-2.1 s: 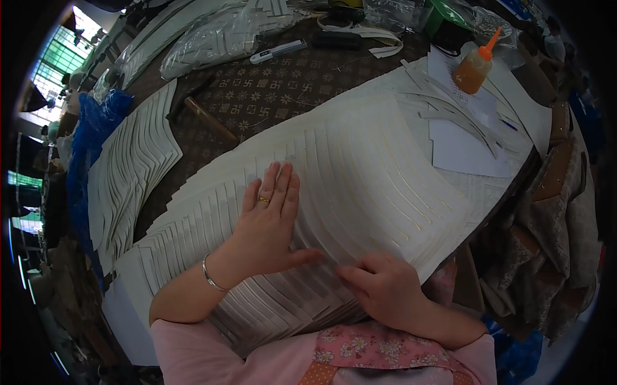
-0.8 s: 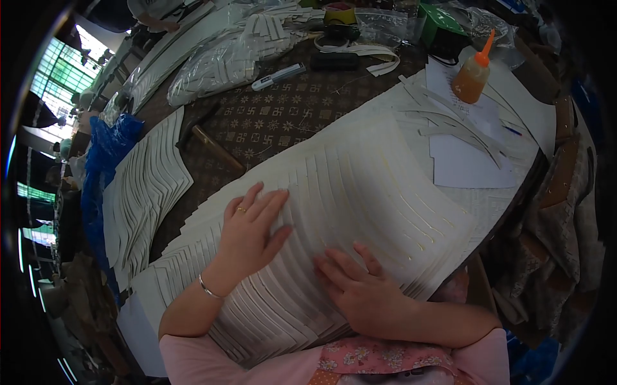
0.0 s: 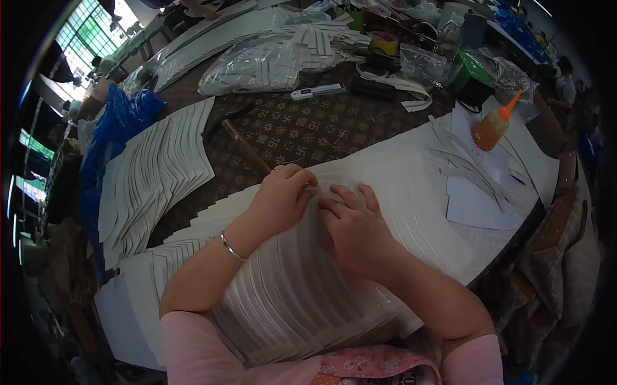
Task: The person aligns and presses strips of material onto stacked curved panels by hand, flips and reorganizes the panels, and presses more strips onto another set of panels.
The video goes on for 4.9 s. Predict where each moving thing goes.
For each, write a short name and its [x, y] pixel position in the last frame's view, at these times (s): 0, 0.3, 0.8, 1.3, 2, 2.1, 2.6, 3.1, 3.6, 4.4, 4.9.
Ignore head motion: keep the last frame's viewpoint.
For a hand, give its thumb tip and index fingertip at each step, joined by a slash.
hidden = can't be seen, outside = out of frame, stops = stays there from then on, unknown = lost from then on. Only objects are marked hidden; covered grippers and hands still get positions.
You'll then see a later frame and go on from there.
curved off-white strip: hidden hidden hidden [462, 162] [448, 262] [444, 294] [439, 214] [436, 209] [435, 209] [442, 213] [443, 214]
left hand: [310, 193]/[311, 187] [303, 197]/[304, 192] [306, 192]/[308, 183] [331, 242]/[330, 193] [423, 287]/[451, 257] [418, 295]/[449, 280] [423, 173]/[424, 164] [419, 167]/[418, 159] [416, 171]/[416, 161] [421, 234]/[439, 218] [420, 235]/[438, 217]
right hand: [328, 240]/[324, 212] [329, 242]/[324, 214] [334, 244]/[325, 216] [478, 174]/[480, 165] [423, 298]/[417, 276] [474, 299]/[471, 281] [468, 261]/[469, 254] [464, 250]/[466, 244] [467, 252]/[467, 242] [468, 250]/[467, 243] [469, 249]/[470, 238]

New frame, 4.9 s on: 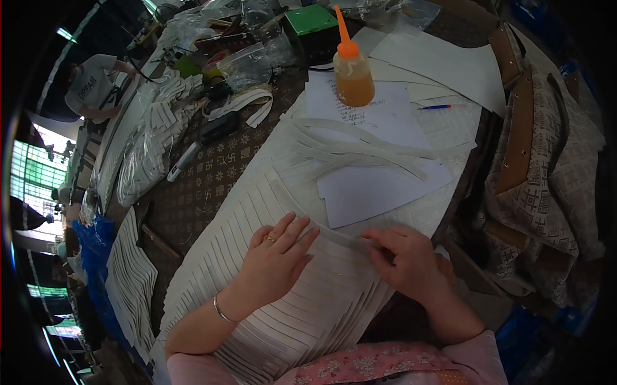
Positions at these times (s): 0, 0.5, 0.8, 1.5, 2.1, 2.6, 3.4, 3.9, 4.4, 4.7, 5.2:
left hand: [304, 260]/[316, 233] [307, 261]/[320, 232] [318, 271]/[327, 238] [294, 240]/[280, 200] [290, 235]/[283, 196] [281, 230]/[287, 197] [277, 190]/[265, 186] [276, 185]/[267, 187] [280, 186]/[267, 184] [277, 186]/[270, 178] [308, 252]/[318, 228]
right hand: [374, 251]/[368, 238] [372, 250]/[369, 235] [374, 249]/[371, 234] [372, 252]/[372, 244] [371, 255]/[370, 247] [370, 254]/[370, 248] [374, 252]/[370, 248] [373, 252]/[371, 248] [373, 252]/[371, 248] [374, 253]/[367, 245] [369, 264]/[357, 245]

